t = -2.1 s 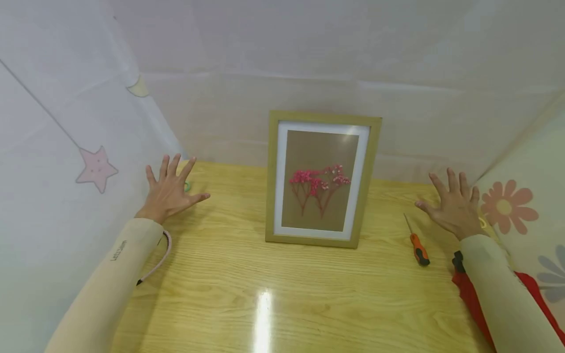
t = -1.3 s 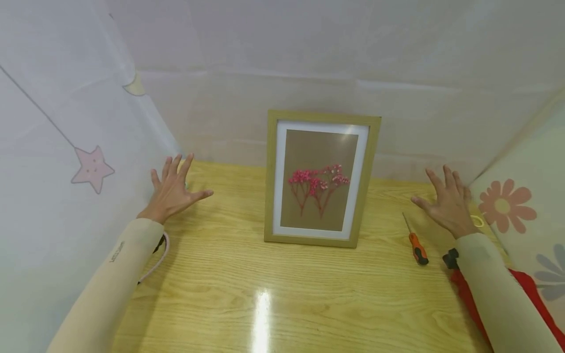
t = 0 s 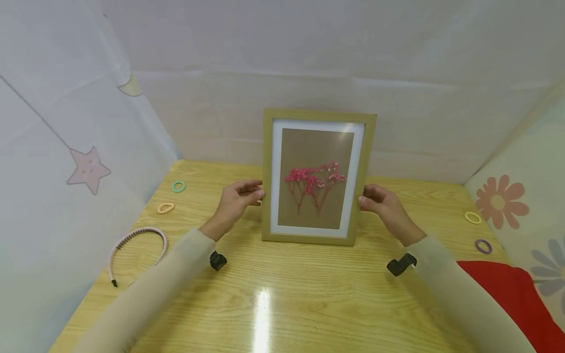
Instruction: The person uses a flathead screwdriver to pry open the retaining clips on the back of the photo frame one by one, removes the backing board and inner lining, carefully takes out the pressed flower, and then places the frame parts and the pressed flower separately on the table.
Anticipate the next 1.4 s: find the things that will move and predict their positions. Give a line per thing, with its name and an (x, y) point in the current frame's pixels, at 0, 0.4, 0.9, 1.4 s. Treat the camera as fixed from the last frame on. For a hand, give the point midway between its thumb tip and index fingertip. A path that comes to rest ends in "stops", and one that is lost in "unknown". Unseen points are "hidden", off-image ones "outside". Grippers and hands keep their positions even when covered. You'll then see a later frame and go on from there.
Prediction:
wooden photo frame: (315, 179) (315, 179) (315, 173) (313, 191)

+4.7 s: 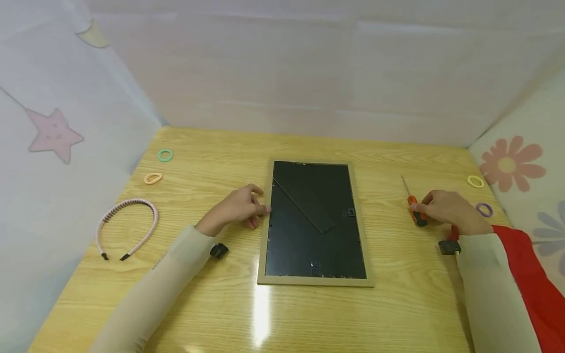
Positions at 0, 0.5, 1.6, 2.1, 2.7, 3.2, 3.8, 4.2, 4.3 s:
orange and black flathead screwdriver: (412, 202) (400, 194) (307, 224) (307, 226) (307, 224) (306, 220) (286, 210) (264, 203) (260, 203)
left hand: (259, 201) (259, 210) (259, 215) stops
right hand: (409, 207) (395, 204) (312, 230) (312, 232) (312, 231) (309, 225) (280, 209) (254, 207) (248, 208)

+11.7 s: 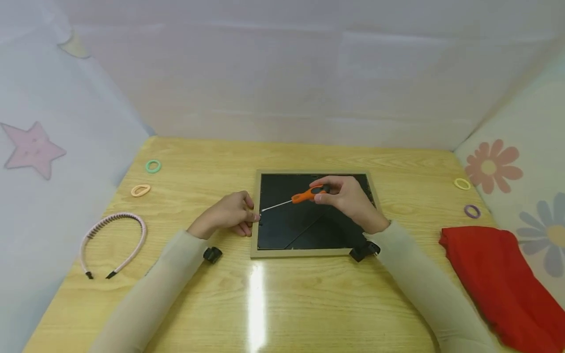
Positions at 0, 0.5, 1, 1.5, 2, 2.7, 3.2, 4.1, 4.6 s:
orange and black flathead screwdriver: (298, 198) (296, 210) (294, 216) (284, 209) (263, 205) (247, 201) (274, 193) (297, 179) (294, 179)
left hand: (249, 213) (247, 213) (247, 215) (248, 215) (247, 214) (252, 215) (248, 212) (251, 187) (251, 187)
right hand: (306, 192) (301, 205) (300, 213) (285, 201) (250, 197) (228, 201) (265, 176) (302, 175) (298, 177)

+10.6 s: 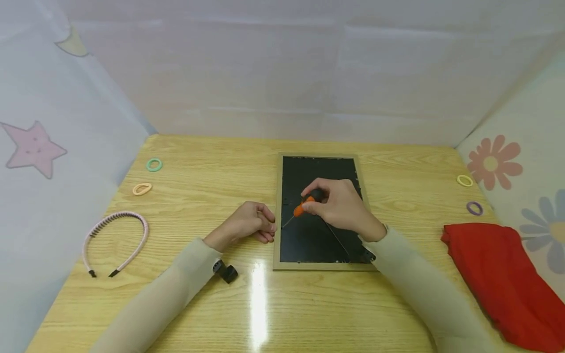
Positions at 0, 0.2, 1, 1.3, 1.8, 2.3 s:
wooden photo frame: (322, 209) (322, 209) (322, 208) (322, 209) (324, 209) (325, 222)
orange and black flathead screwdriver: (299, 210) (280, 203) (286, 202) (306, 179) (332, 162) (323, 179)
left hand: (268, 225) (268, 225) (268, 225) (268, 222) (270, 181) (271, 199)
right hand: (294, 203) (266, 202) (273, 190) (300, 166) (336, 159) (327, 175)

